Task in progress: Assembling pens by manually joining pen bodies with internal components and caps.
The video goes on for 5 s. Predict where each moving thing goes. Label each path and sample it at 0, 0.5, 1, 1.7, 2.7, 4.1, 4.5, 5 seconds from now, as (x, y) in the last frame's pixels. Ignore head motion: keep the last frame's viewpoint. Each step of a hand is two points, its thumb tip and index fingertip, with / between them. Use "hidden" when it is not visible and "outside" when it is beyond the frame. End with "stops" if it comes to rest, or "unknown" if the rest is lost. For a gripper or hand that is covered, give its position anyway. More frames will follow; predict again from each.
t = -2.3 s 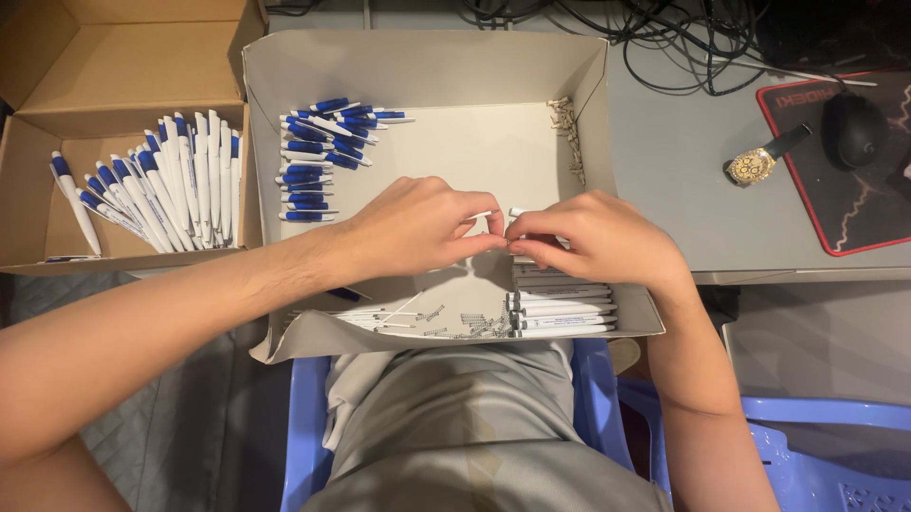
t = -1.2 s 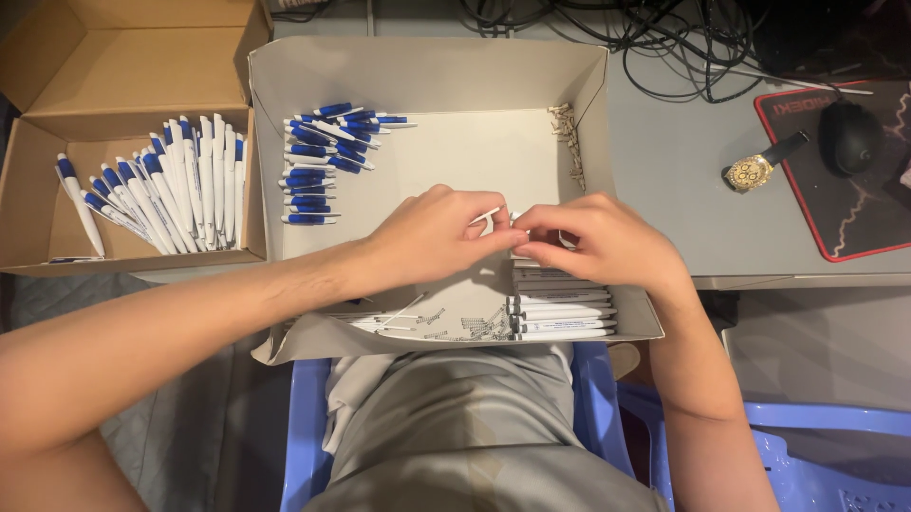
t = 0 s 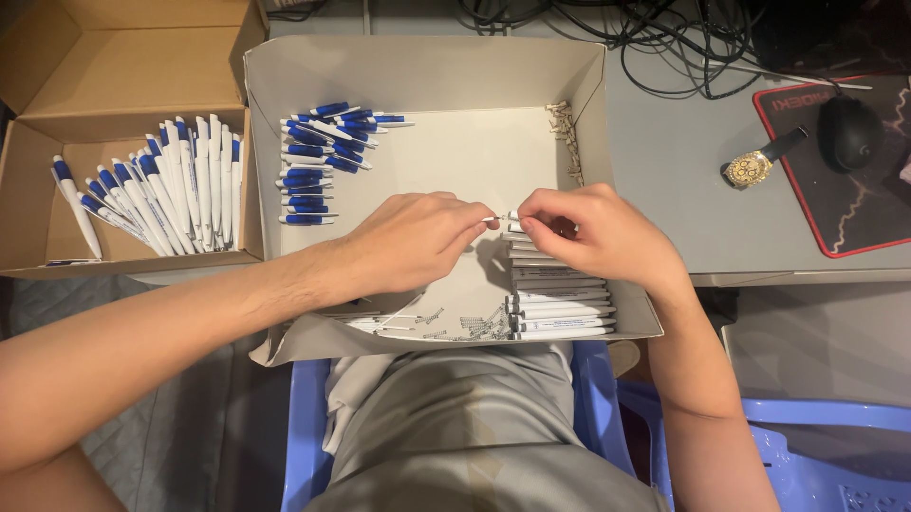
thin white ink refill: (491, 219) (492, 219) (493, 221) (491, 223) (505, 223) (439, 202) (437, 201) (435, 213)
left hand: (476, 223)/(459, 245) (479, 222)/(460, 245) (481, 224)/(463, 247) (478, 224)/(461, 247) (499, 226)/(478, 241) (423, 204)/(416, 211) (424, 201)/(419, 209) (422, 210)/(408, 220)
right hand: (531, 222)/(525, 234) (531, 224)/(526, 236) (530, 225)/(528, 238) (530, 226)/(527, 237) (527, 224)/(512, 221) (571, 167)/(574, 170) (572, 178)/(573, 181) (580, 181)/(575, 185)

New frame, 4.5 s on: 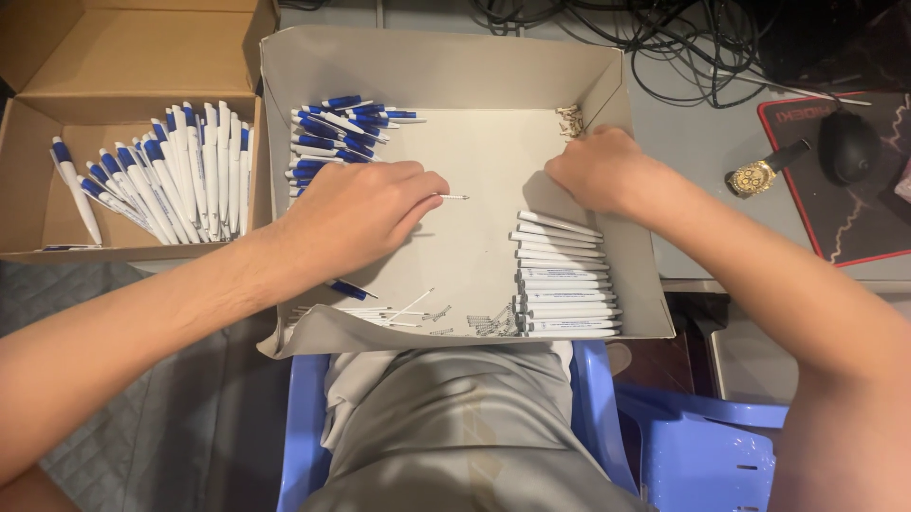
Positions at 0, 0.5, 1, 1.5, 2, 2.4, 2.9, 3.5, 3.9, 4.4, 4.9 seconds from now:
white pen barrel: (558, 223) (558, 223) (558, 223) (532, 215) (510, 188) (496, 204) (468, 204) (473, 209) stops
left hand: (439, 196)/(431, 204) (436, 205)/(420, 214) (432, 201)/(429, 205) (429, 202)/(436, 201) (433, 191)/(435, 187) (441, 189)/(438, 190) (459, 188)/(531, 193) (532, 473)/(542, 479) (505, 498)/(609, 502) (487, 216)/(469, 211) (474, 215)/(465, 200)
right hand: (579, 180)/(579, 182) (586, 183)/(580, 187) (558, 183)/(552, 183) (543, 213)/(546, 211) (529, 193)/(528, 187) (517, 207)/(511, 200) (504, 215)/(481, 211) (485, 219)/(480, 211) (486, 218)/(479, 207) (492, 216)/(488, 216) (487, 222)/(484, 212)

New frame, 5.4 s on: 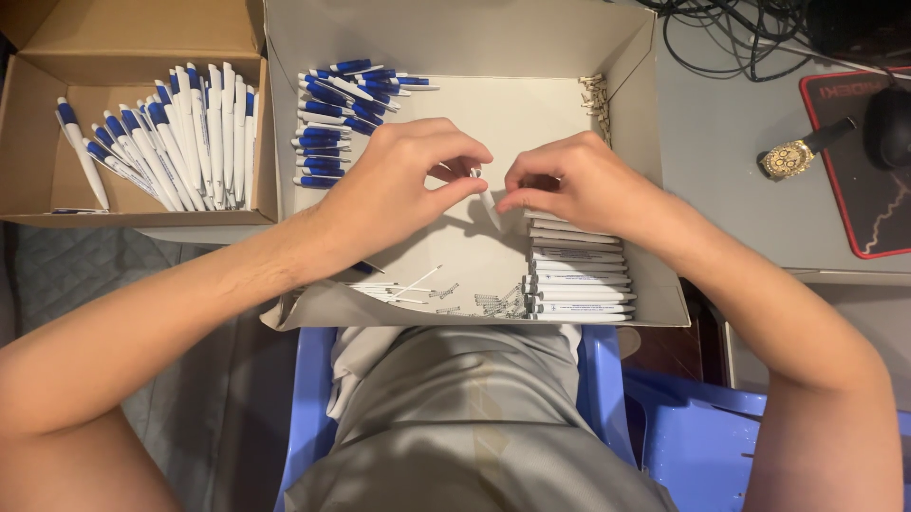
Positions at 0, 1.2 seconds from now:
white pen barrel: (487, 202) (464, 214)
right hand: (498, 210)/(513, 202) (509, 169)/(511, 169)

